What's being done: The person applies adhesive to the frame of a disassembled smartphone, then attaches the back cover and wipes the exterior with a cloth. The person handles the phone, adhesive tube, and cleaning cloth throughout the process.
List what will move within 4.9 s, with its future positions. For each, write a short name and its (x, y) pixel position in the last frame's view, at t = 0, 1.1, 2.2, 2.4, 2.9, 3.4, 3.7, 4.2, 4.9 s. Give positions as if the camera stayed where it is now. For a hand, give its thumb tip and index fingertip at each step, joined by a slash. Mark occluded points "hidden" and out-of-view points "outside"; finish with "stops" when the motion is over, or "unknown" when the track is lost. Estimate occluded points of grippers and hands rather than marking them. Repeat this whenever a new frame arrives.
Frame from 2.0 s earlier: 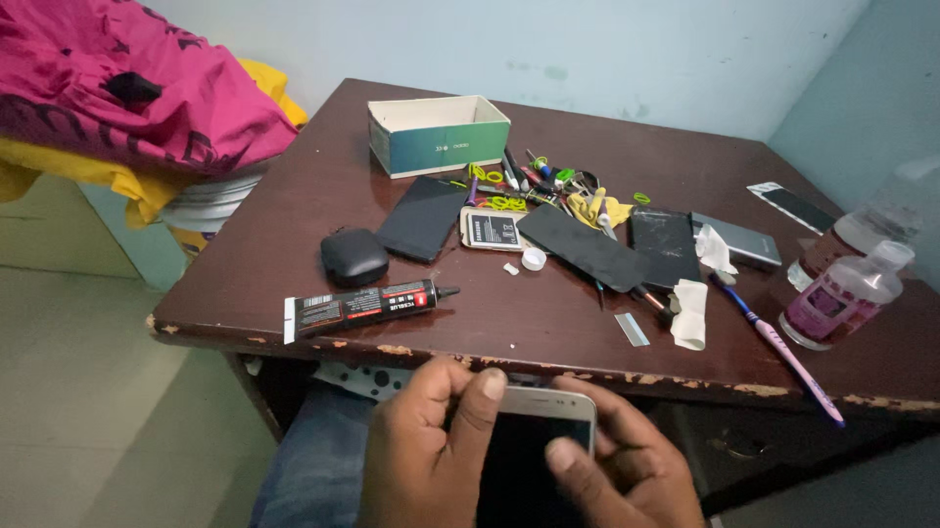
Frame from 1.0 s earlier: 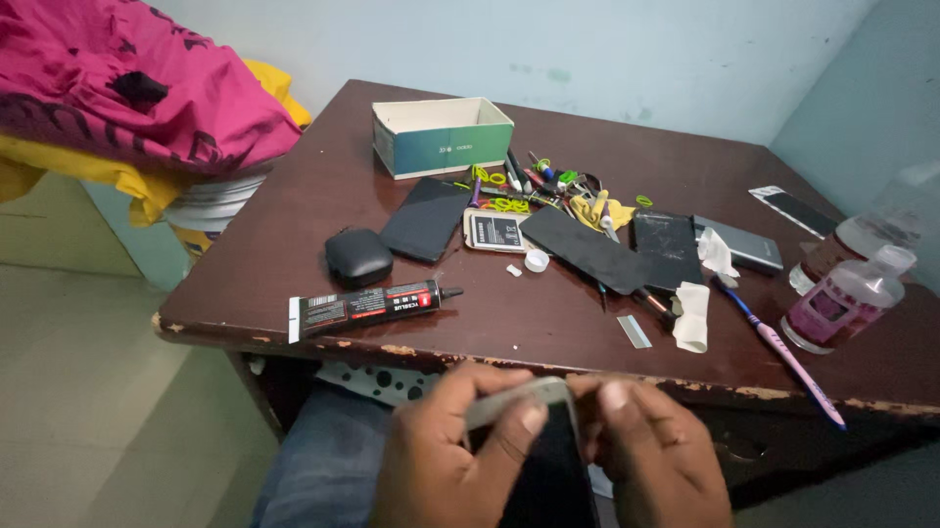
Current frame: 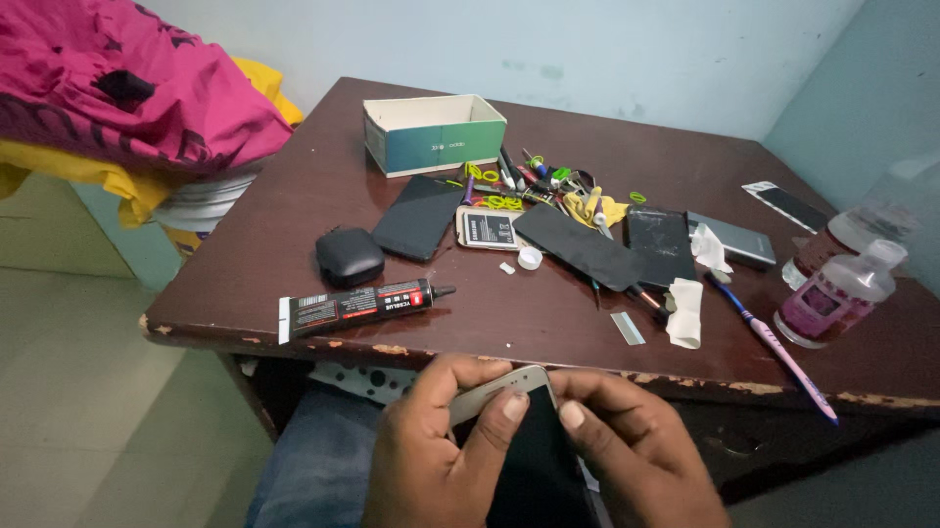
gold smartphone without back cover: (529, 463) (498, 434) (507, 437) (502, 430) (513, 446) (517, 452) (509, 442) (490, 423) (460, 400)
left hand: (515, 394)/(507, 376) (462, 352)/(461, 341) (547, 437)/(537, 370) (545, 431)/(536, 366) (543, 462)/(547, 412) (543, 475)/(552, 417) (539, 453)/(535, 399) (517, 415)/(497, 338) (485, 386)/(470, 330)
right hand: (572, 410)/(543, 388) (624, 399)/(599, 420) (580, 420)/(559, 420) (580, 433)/(557, 423) (571, 469)/(571, 461) (568, 482)/(575, 468) (576, 473)/(571, 456) (555, 411)/(546, 416) (566, 431)/(555, 444)

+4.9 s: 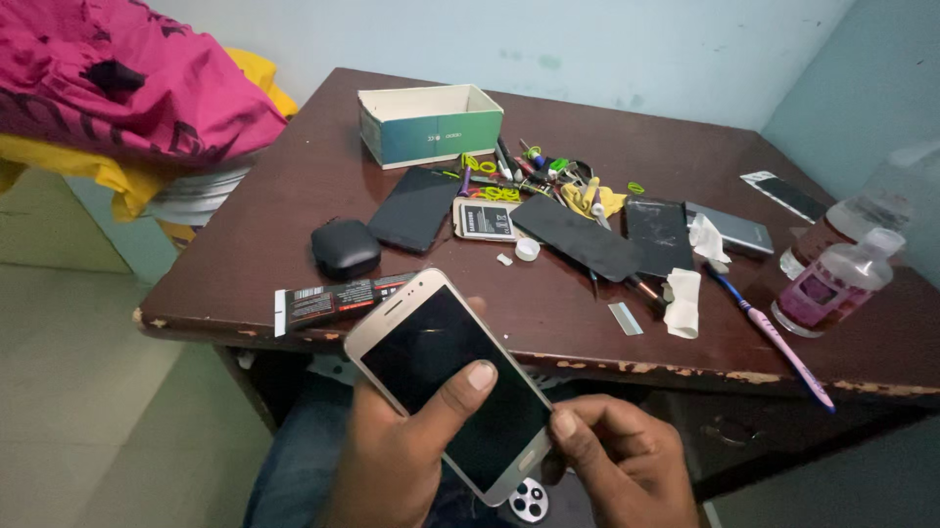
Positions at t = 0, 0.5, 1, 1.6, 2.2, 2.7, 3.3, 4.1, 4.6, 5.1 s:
gold smartphone without back cover: (452, 387) (454, 387) (460, 389) (456, 388) (432, 365) (481, 320) (485, 322) (506, 311) stops
white wipe with zigzag edges: (707, 239) (707, 239) (707, 239) (707, 239) (707, 239) (707, 239) (707, 239) (663, 267) (565, 437) (510, 449)
off-white cleaning cloth: (681, 304) (681, 304) (681, 304) (681, 304) (716, 287) (719, 320) stops
left hand: (477, 372)/(463, 316) (481, 367)/(466, 309) (490, 366)/(473, 317) (459, 336)/(451, 304) (438, 254)/(522, 295) (522, 300)/(542, 270) (540, 324)/(547, 266) (571, 343)/(565, 296) (547, 421)/(555, 435) (506, 406)/(509, 416)
right hand: (560, 418)/(548, 431) (562, 428)/(557, 430) (564, 416)/(572, 417) (625, 370)/(596, 382) (728, 300)/(736, 293) (858, 282)/outside (872, 267)/outside (682, 275)/(680, 267) (664, 385)/(670, 348) outside

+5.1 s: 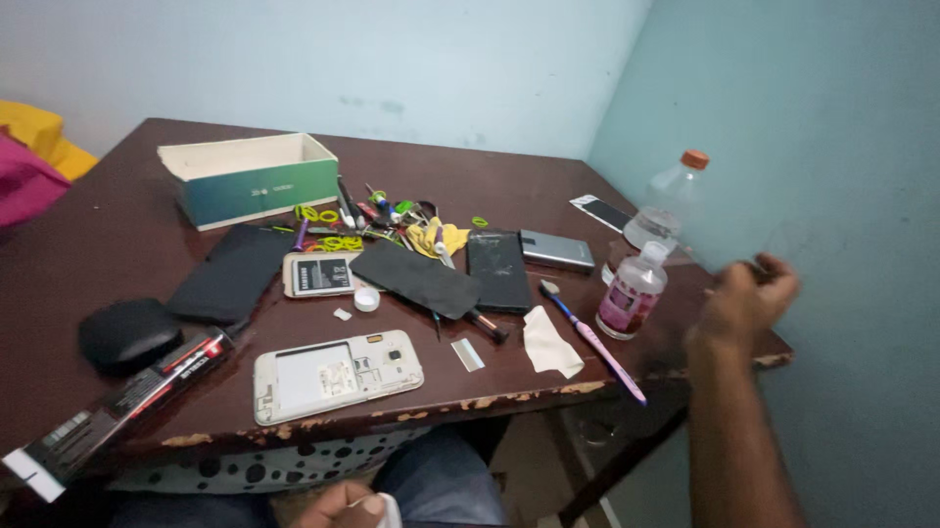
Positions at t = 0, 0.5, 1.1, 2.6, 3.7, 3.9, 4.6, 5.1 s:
gold smartphone without back cover: (338, 377) (338, 377) (338, 377) (338, 377) (338, 377) (351, 371) (395, 414) (417, 506)
white wipe with zigzag edges: (388, 512) (401, 476) (388, 496) (389, 511) (450, 480) (456, 487) (495, 461) (485, 469)
small clear bottle with pink label: (632, 292) (626, 296) (434, 429) (628, 330) (652, 322) stops
left hand: (378, 466)/(385, 475) (383, 472)/(410, 475) (363, 475)/(388, 502) (380, 482)/(403, 515) (420, 434)/(417, 383) (363, 431)/(370, 330) (358, 500)/(396, 366) (352, 521)/(431, 486)
right hand: (729, 273)/(766, 257) (603, 306)/(651, 264) (461, 454)/(423, 397) (625, 338)/(648, 304) (477, 480)/(460, 473) (475, 480)/(463, 474) (512, 469)/(505, 455) (499, 459)/(508, 435)

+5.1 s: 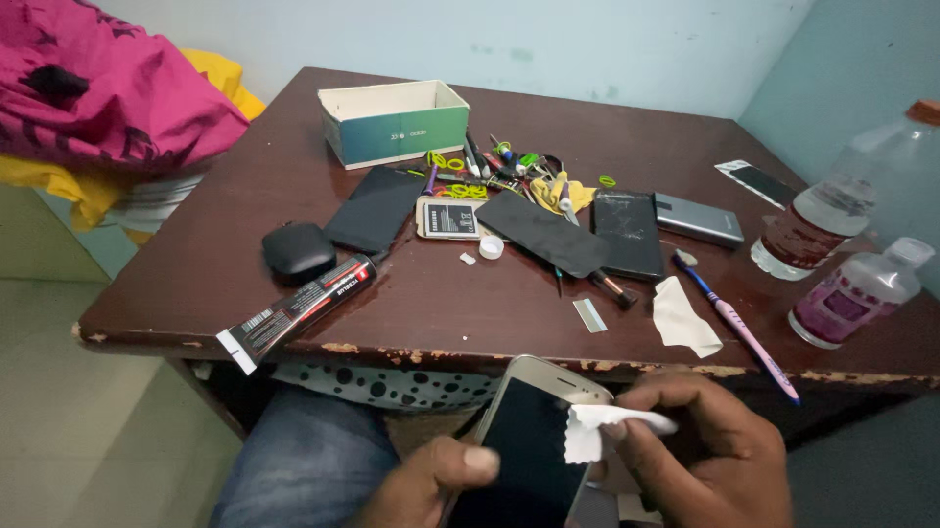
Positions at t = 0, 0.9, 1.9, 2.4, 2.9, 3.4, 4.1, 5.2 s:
gold smartphone without back cover: (529, 452) (524, 467) (520, 455) (535, 456) (520, 459) (502, 454) (468, 379) (462, 383)
white wipe with zigzag edges: (602, 430) (548, 452) (551, 463) (531, 465) (524, 487) (578, 410) (451, 475) (503, 429)
left hand: (474, 452)/(546, 436) (486, 417)/(530, 436) (451, 398)/(517, 397) (451, 403)/(534, 418) (451, 400)/(541, 421) (445, 392)/(536, 423) (374, 326)/(490, 344) (368, 326)/(485, 315)
right hand: (621, 423)/(631, 401) (544, 449)/(557, 422) (553, 458)/(562, 392) (532, 444)/(548, 402) (529, 465)/(543, 383) (591, 394)/(555, 390) (449, 484)/(518, 347) (520, 415)/(507, 408)

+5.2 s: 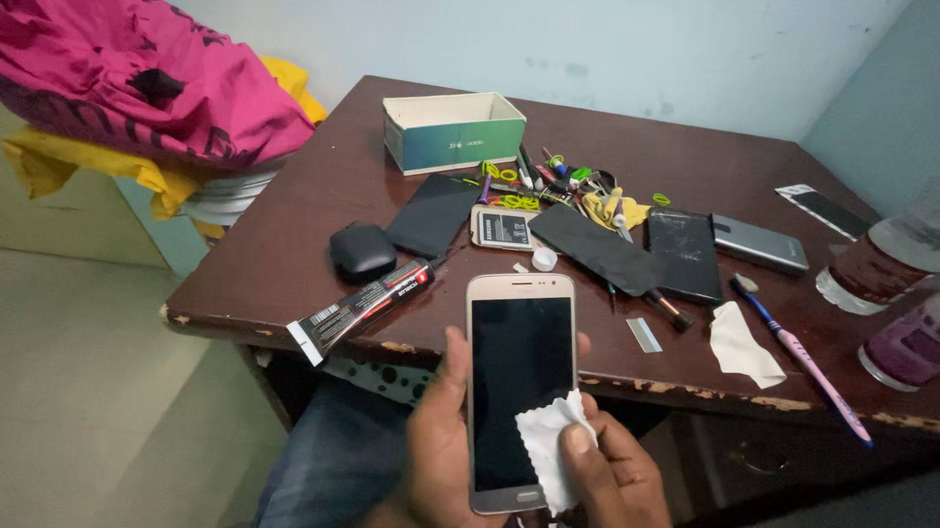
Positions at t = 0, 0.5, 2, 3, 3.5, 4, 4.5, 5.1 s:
gold smartphone without back cover: (523, 393) (557, 433) (556, 421) (532, 405) (587, 462) (549, 410) (596, 459) (568, 434)
white wipe with zigzag edges: (555, 443) (594, 449) (552, 477) (521, 501) (653, 415) (534, 500) (685, 388) (753, 380)
left hand: (444, 330)/(558, 327) (496, 361)/(587, 371) (464, 338)/(593, 366) (439, 346)/(556, 358) (511, 379)/(620, 403) (456, 343)/(574, 355) (529, 377)/(640, 416) (580, 413)/(573, 355)
right hand: (575, 431)/(558, 422) (610, 435)/(624, 374) (546, 470)/(618, 358) (529, 499)/(573, 391) (665, 423)/(667, 411) (546, 492)/(583, 384) (698, 398)/(688, 394) (777, 376)/(754, 362)

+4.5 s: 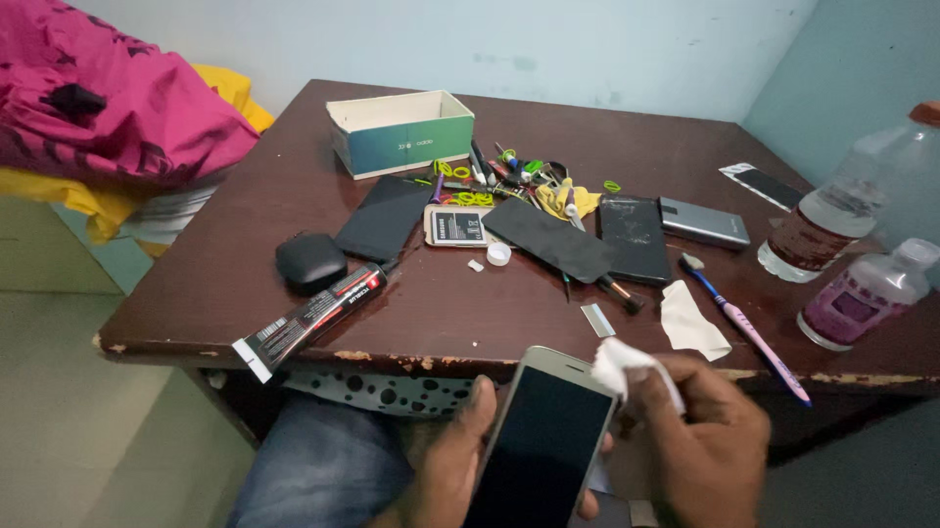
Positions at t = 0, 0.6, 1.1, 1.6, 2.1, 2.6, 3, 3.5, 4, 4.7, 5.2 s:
gold smartphone without back cover: (540, 447) (517, 425) (539, 434) (542, 441) (507, 446) (541, 472) (535, 449) (520, 425) (547, 445) (496, 323) (496, 331)
white wipe with zigzag edges: (629, 370) (693, 355) (616, 412) (612, 427) (563, 512) (585, 442) (512, 487) (520, 477) (594, 393) (690, 310) (711, 312)
left hand: (471, 373)/(583, 401) (524, 404)/(522, 346) (542, 423)/(520, 339) (519, 401)/(534, 358) (467, 366)/(541, 366) (453, 388)/(541, 400) (431, 387)/(514, 384) (420, 357)/(534, 359) (496, 362)/(578, 383) (524, 376)/(533, 262) (519, 385)/(529, 280)
right hand: (640, 378)/(632, 374) (714, 350)/(694, 338) (624, 406)/(604, 401) (627, 418)/(613, 394) (594, 495)/(569, 479) (594, 445)/(603, 433) (521, 488)/(566, 376) (525, 471)/(535, 376) (615, 387)/(604, 380) (674, 314)/(687, 287) (593, 396)/(607, 337)

